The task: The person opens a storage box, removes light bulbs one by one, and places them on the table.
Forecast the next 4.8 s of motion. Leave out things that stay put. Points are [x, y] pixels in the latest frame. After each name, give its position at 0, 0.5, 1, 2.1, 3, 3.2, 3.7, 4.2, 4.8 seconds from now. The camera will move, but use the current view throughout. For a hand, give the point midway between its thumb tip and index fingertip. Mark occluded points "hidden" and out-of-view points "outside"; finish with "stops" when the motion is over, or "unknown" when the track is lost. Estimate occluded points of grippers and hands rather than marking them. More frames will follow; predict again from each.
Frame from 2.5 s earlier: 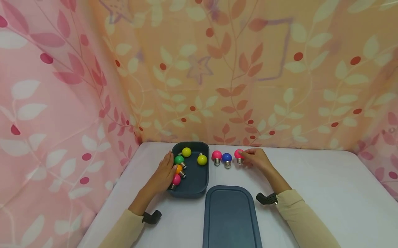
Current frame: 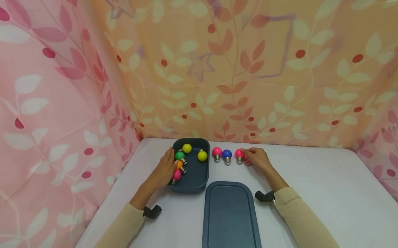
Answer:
pink light bulb: [239, 154] [241, 155] [247, 156] stops
orange light bulb: [180, 165] [180, 165] [180, 165] [180, 165] [180, 165] [180, 165] [180, 164] [180, 164] [189, 158]
right hand: [243, 152] [246, 151] [243, 145] [195, 162] [181, 166] [181, 167] [181, 170] [184, 170] [193, 165]

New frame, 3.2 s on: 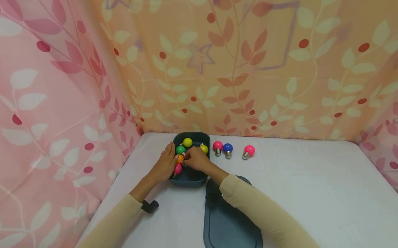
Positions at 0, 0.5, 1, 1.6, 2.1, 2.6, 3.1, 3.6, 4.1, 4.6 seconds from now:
orange light bulb: [180, 159] [180, 159] [181, 159] [189, 153] [202, 149] [223, 145] [242, 144] [258, 144] [260, 148] [254, 148]
right hand: [181, 162] [182, 165] [185, 165] [194, 160] [207, 156] [226, 152] [246, 152] [260, 153] [262, 156] [256, 156]

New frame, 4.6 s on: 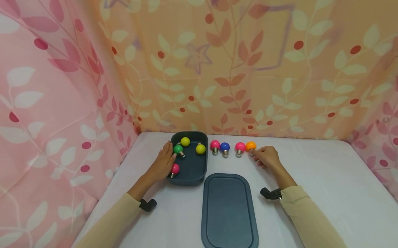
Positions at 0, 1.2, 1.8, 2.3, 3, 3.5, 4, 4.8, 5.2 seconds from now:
right hand: [252, 155] [246, 155] [248, 154] [252, 151] [243, 148] [221, 157] [199, 161] [178, 161] [175, 166]

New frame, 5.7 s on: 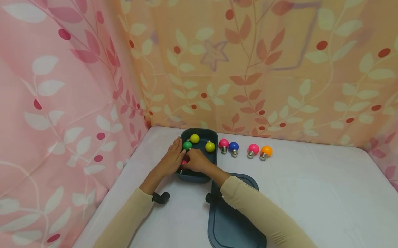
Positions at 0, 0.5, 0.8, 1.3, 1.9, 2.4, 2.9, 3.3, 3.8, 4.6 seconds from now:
pink light bulb: [184, 164] [187, 163] [192, 160] [200, 155] [218, 154] [226, 153] [228, 156] [228, 158] stops
right hand: [182, 165] [186, 163] [190, 159] [199, 155] [218, 152] [227, 152] [228, 155] stops

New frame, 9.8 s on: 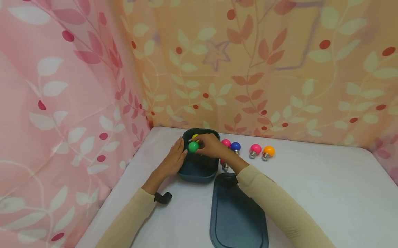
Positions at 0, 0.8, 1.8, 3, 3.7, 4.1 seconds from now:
green light bulb: [193, 147] [211, 145] [230, 151] [239, 155] [239, 159] [239, 160]
right hand: [193, 147] [211, 146] [231, 151] [239, 156] [239, 160] [239, 161]

